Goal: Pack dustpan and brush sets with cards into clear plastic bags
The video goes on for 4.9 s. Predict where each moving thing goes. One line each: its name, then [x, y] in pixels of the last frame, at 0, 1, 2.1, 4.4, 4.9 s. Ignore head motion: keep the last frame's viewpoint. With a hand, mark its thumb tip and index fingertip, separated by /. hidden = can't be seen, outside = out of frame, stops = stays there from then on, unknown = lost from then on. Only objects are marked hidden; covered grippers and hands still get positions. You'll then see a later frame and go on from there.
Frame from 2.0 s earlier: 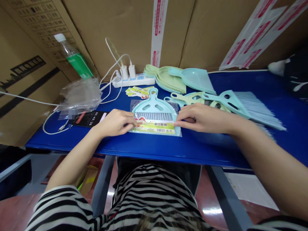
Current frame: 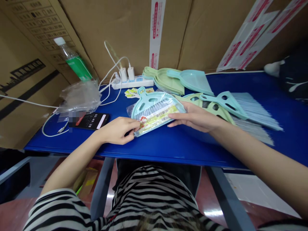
left hand: [131, 132]/[133, 136] [136, 134]/[141, 137] [137, 133]/[147, 128] stops
right hand: [164, 117]/[156, 105] [188, 86]/[178, 81] [172, 96]/[167, 101] unknown

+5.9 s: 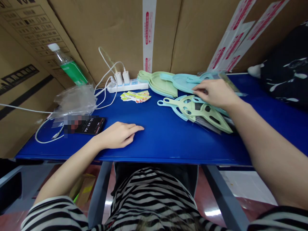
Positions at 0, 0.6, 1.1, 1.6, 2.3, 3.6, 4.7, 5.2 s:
light blue dustpan: [187, 83] [152, 99] [148, 114] [149, 119] [153, 129] [150, 136] [154, 136] [154, 136]
light blue hand brush: [223, 111] [223, 111] [223, 111] [229, 111] [183, 108] [154, 127] stops
left hand: [133, 134]/[143, 131] [133, 128]/[144, 120] [136, 128]/[140, 128] [137, 133]/[139, 134] [137, 138]/[143, 141] [130, 123]/[129, 126] [133, 121]/[134, 124] [135, 122]/[137, 123]
right hand: [194, 92]/[189, 94] [165, 114]/[164, 118] [169, 112]/[165, 111] [200, 101]/[196, 102] [160, 118]/[150, 118] [156, 127]/[147, 120] [154, 134]/[143, 121] [154, 136]/[143, 120]

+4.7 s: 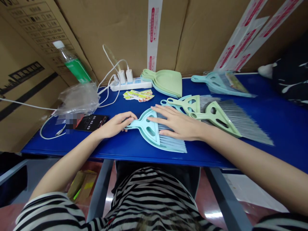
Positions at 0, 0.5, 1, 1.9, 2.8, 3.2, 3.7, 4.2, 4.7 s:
left hand: [136, 120]/[136, 123] [138, 121]/[139, 122] [138, 122]/[140, 122] [137, 122]/[138, 122] [130, 117]/[136, 119] [140, 126]/[138, 122] stops
right hand: [156, 134]/[146, 120] [157, 136]/[145, 119] [156, 136]/[145, 119] [162, 120]/[151, 111] [177, 109]/[163, 104] [166, 115]/[158, 111] [165, 112]/[160, 114] [165, 110]/[163, 113] [158, 101]/[151, 104]

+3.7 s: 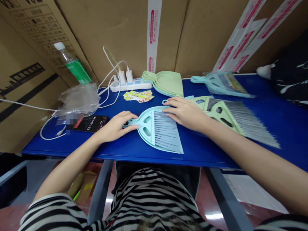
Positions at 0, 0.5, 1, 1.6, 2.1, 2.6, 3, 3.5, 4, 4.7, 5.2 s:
yellow printed card: hidden hidden hidden [146, 95] [156, 109] [164, 126] [164, 126] [167, 127] stops
right hand: [165, 113]/[160, 114] [164, 110]/[162, 114] [157, 101]/[151, 105] [157, 97]/[151, 101] [164, 115]/[156, 116] [161, 127]/[156, 117] [160, 140]/[153, 113] [165, 134]/[156, 110] [165, 135]/[156, 111] [163, 136]/[155, 112] [163, 136]/[156, 112]

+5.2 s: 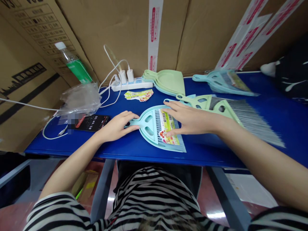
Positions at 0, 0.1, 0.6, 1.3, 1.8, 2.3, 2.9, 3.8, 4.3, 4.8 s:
clear plastic bag: hidden hidden hidden hidden [84, 97] [91, 97] [104, 102] [111, 113] stops
left hand: [142, 126]/[140, 123] [142, 127]/[141, 123] [141, 127]/[140, 123] [136, 119]/[138, 120] [104, 103]/[106, 101] [112, 107]/[113, 105] [123, 118]/[128, 117] [124, 117]/[130, 111] [121, 118]/[123, 110] [120, 117]/[122, 111]
right hand: [165, 136]/[157, 111] [165, 135]/[156, 111] [166, 132]/[158, 110] [167, 105]/[165, 108] [169, 104]/[168, 109] [169, 105]/[169, 111] [174, 107]/[166, 111] [178, 108]/[168, 107] stops

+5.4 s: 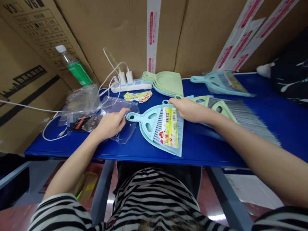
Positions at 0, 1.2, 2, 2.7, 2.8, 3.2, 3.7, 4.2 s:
clear plastic bag: [117, 119] [122, 119] [125, 122] [126, 122] [126, 122] [127, 123] [129, 124] [131, 123]
left hand: [122, 117]/[127, 111] [126, 118]/[133, 110] [129, 119]/[135, 111] [108, 111]/[113, 102] [109, 112]/[115, 103] [110, 113]/[117, 103] [113, 112]/[119, 102] [115, 112]/[120, 102]

